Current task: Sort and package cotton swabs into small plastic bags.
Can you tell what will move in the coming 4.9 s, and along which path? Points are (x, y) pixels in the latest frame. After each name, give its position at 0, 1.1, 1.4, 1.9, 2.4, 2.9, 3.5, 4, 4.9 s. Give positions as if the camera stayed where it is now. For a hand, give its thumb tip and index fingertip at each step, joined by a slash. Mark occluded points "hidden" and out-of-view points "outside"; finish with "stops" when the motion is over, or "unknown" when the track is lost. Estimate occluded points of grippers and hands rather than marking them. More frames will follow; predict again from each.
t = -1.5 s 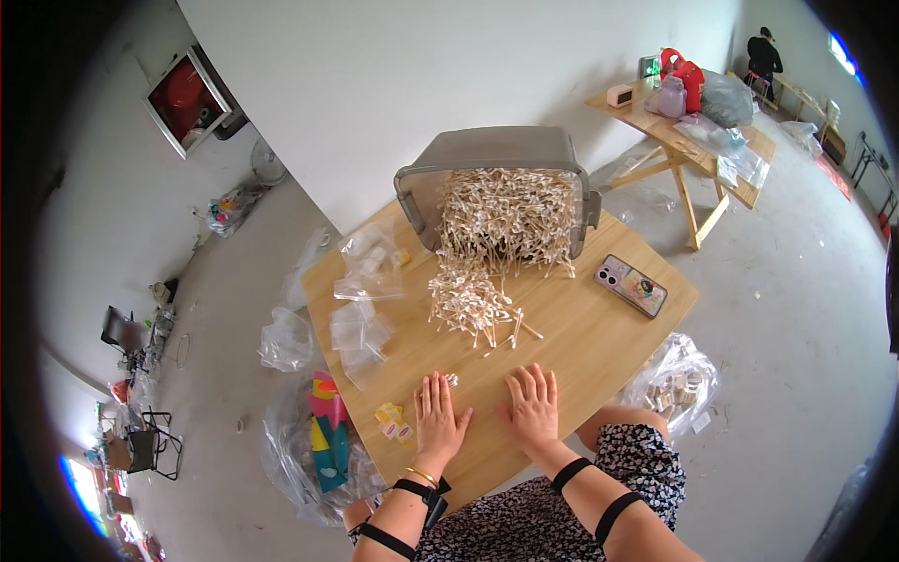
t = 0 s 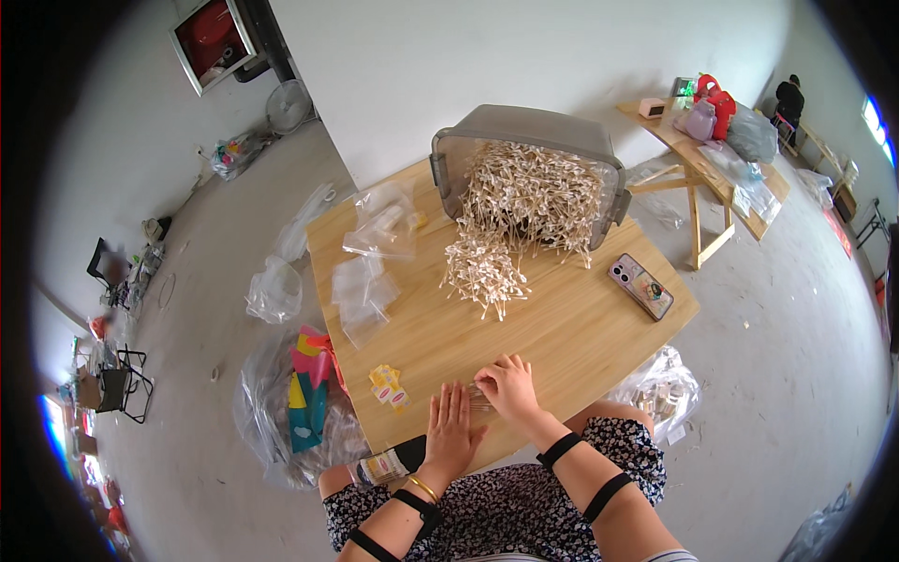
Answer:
bunch of cotton swabs: (473, 398) (477, 396) (476, 395) (477, 396) (483, 395) (481, 392) (475, 396) (470, 393) (466, 372)
single cotton swab: hidden (502, 312) (496, 343) (492, 352) (489, 347) hidden hidden hidden hidden
single cotton swab: hidden hidden hidden (510, 318) (480, 331) hidden hidden hidden hidden
left hand: (487, 426)/(463, 388) (493, 424)/(468, 386) (491, 423)/(467, 384) (493, 423)/(469, 384) (492, 423)/(473, 386) (493, 423)/(465, 384) (492, 419)/(462, 377) (488, 419)/(459, 375) (483, 394)/(454, 348)
right hand: (484, 381)/(483, 379) (494, 341)/(503, 323) (504, 365)/(505, 343) (522, 353)/(518, 329) (493, 356)/(494, 344) (505, 358)/(500, 349) (510, 370)/(508, 355) (511, 378)/(515, 361) (506, 378)/(512, 360)

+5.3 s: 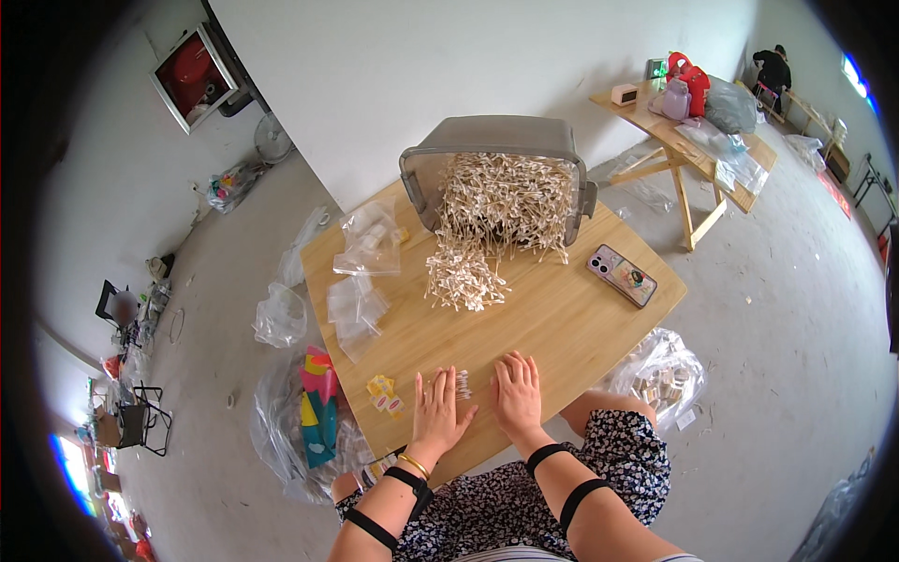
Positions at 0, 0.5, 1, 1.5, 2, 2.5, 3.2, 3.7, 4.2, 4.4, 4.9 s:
bunch of cotton swabs: (458, 384) (456, 384) (457, 389) (448, 394) (443, 394) (455, 398) (449, 400) stops
left hand: (477, 408)/(448, 367) (480, 412)/(450, 371) (479, 414)/(449, 377) (457, 414)/(418, 384) (462, 413)/(424, 382) (468, 420)/(443, 389) (463, 419)/(438, 387) (461, 423)/(437, 392) (466, 420)/(427, 389) (467, 419)/(431, 388) (435, 421)/(407, 390)
right hand: (493, 379)/(498, 362) (492, 380)/(497, 362) (493, 381)/(498, 361) (453, 417)/(460, 371) (452, 417)/(454, 373) (464, 390)/(465, 350) (458, 419)/(454, 380) (457, 404)/(464, 358) (450, 424)/(452, 384) stops

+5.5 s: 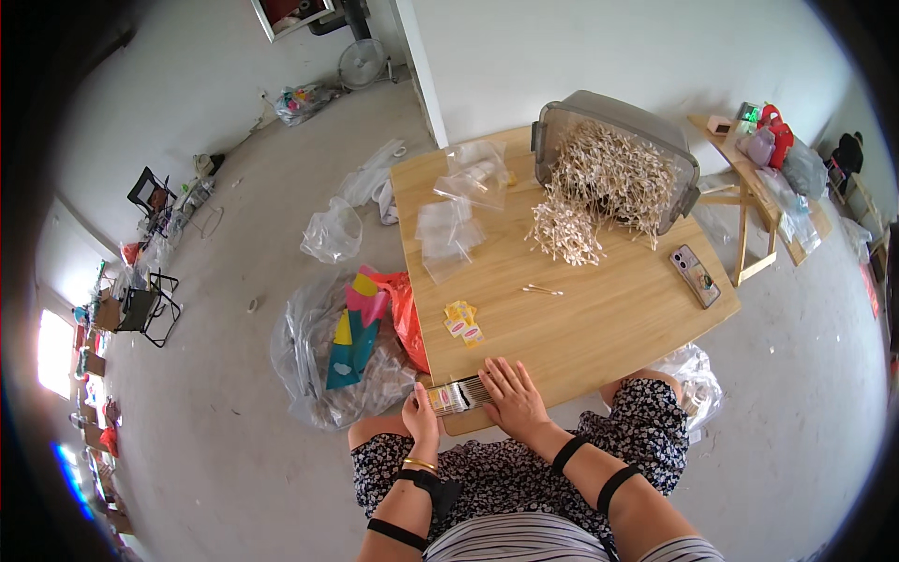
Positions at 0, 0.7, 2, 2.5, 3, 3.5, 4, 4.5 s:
bunch of cotton swabs: (476, 391) (467, 396) hidden hidden hidden hidden hidden (444, 391)
small clear plastic bag with yellow label: (447, 399) (443, 403) hidden hidden hidden hidden (434, 380) (446, 389)
left hand: (418, 383)/(425, 397) (405, 386)/(426, 398) (386, 421)/(380, 419) (423, 365)/(415, 358) (427, 405)/(419, 396) (429, 404)/(419, 391) (411, 375)/(388, 369) (430, 389)/(425, 387)
right hand: (484, 406)/(484, 370) (463, 413)/(474, 368) (609, 387)/(621, 364) (596, 390)/(604, 369) (599, 393)/(596, 382) (600, 398)/(597, 389) (542, 366)/(535, 357) (475, 385)/(471, 374)

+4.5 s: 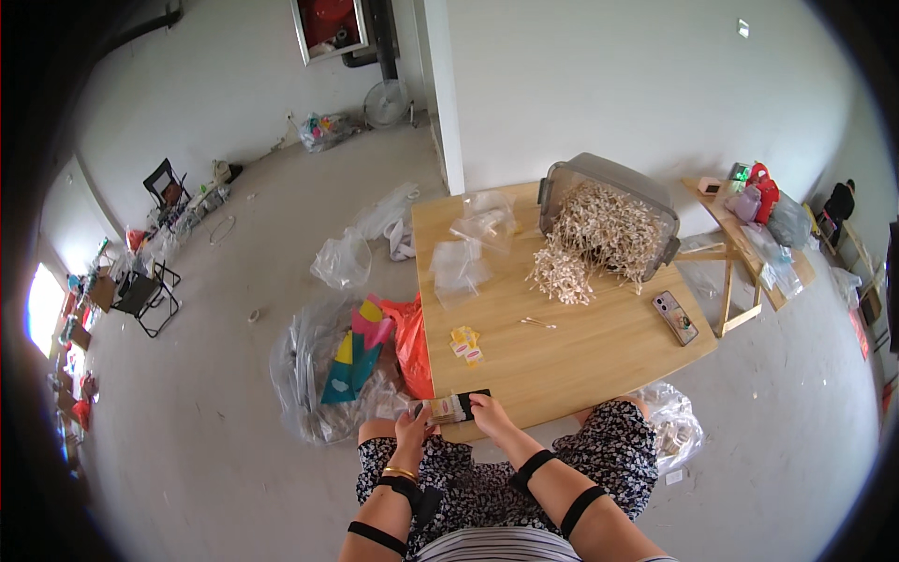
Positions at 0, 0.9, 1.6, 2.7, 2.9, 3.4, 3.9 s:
bunch of cotton swabs: (441, 409) (436, 414) (415, 413) (430, 418) (461, 426) (478, 439) hidden
small clear plastic bag with yellow label: (442, 409) (440, 415) (420, 413) (438, 409) (464, 413) (475, 425) (463, 421)
left hand: (428, 406)/(423, 405) (443, 408)/(438, 407) (416, 408)/(414, 408) (434, 423)/(432, 402) (450, 435)/(450, 407) (474, 429)/(470, 411) (474, 430)/(462, 411)
right hand: (470, 405)/(467, 396) (468, 414)/(454, 411) (435, 410)/(429, 404) (471, 413)/(469, 407) (483, 409)/(482, 402) (491, 422)/(491, 411) (484, 434)/(489, 424)

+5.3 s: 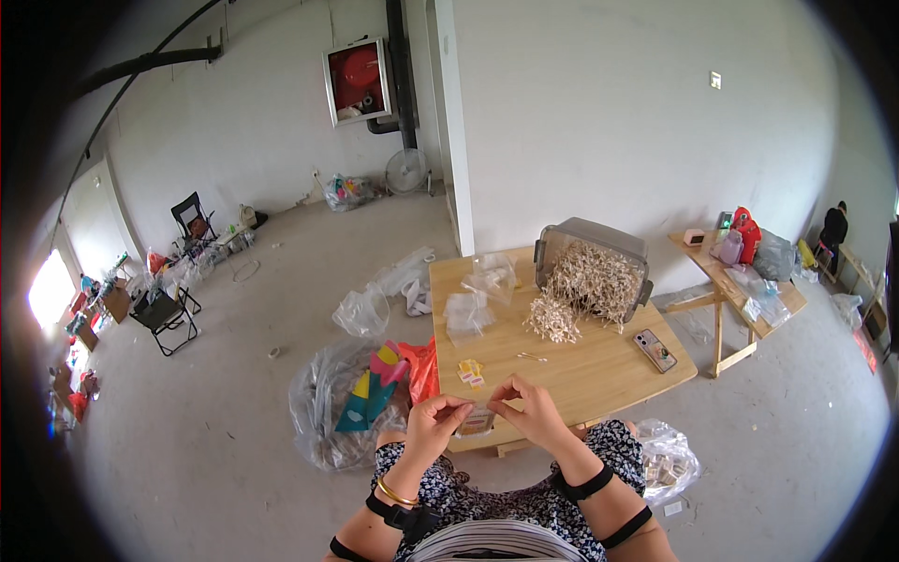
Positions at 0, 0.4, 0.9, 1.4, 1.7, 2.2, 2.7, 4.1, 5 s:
small clear plastic bag with yellow label: (475, 419) (473, 415) (486, 423) (494, 418) (500, 424) (493, 420) (493, 427) stops
left hand: (469, 407)/(470, 405) (467, 405)/(467, 403) (485, 415)/(482, 415) (490, 410)/(483, 413) (498, 420)/(488, 424) (493, 413)/(489, 416) (495, 417)/(494, 415) (487, 408)/(484, 403) (496, 420)/(485, 423)
right hand: (491, 406)/(495, 398) (489, 406)/(488, 401) (495, 416)/(496, 412) (498, 411)/(503, 409) (499, 420)/(509, 422) (495, 418)/(501, 416) (495, 410)/(497, 409) (505, 411)/(511, 409) (498, 421)/(510, 420)

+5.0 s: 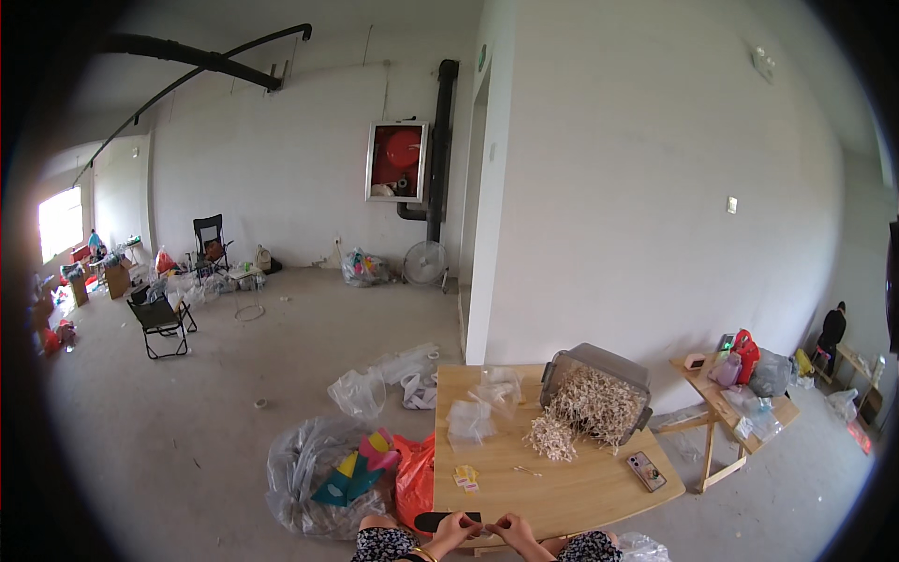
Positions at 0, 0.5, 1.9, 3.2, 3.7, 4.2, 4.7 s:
bunch of cotton swabs: hidden hidden (486, 514) (490, 551) hidden hidden hidden
small clear plastic bag with yellow label: (483, 531) (480, 537) (485, 511) (495, 547) hidden hidden hidden
left hand: (483, 524)/(471, 526) (479, 531)/(473, 526) (475, 507)/(470, 507) (488, 560)/(489, 546) outside/(506, 554) (512, 556)/(511, 549) (503, 517)/(501, 512)
right hand: (485, 525)/(496, 526) (480, 533)/(485, 534) (491, 525)/(487, 520) (524, 534)/(520, 538) outside outside (585, 483)/(583, 481)

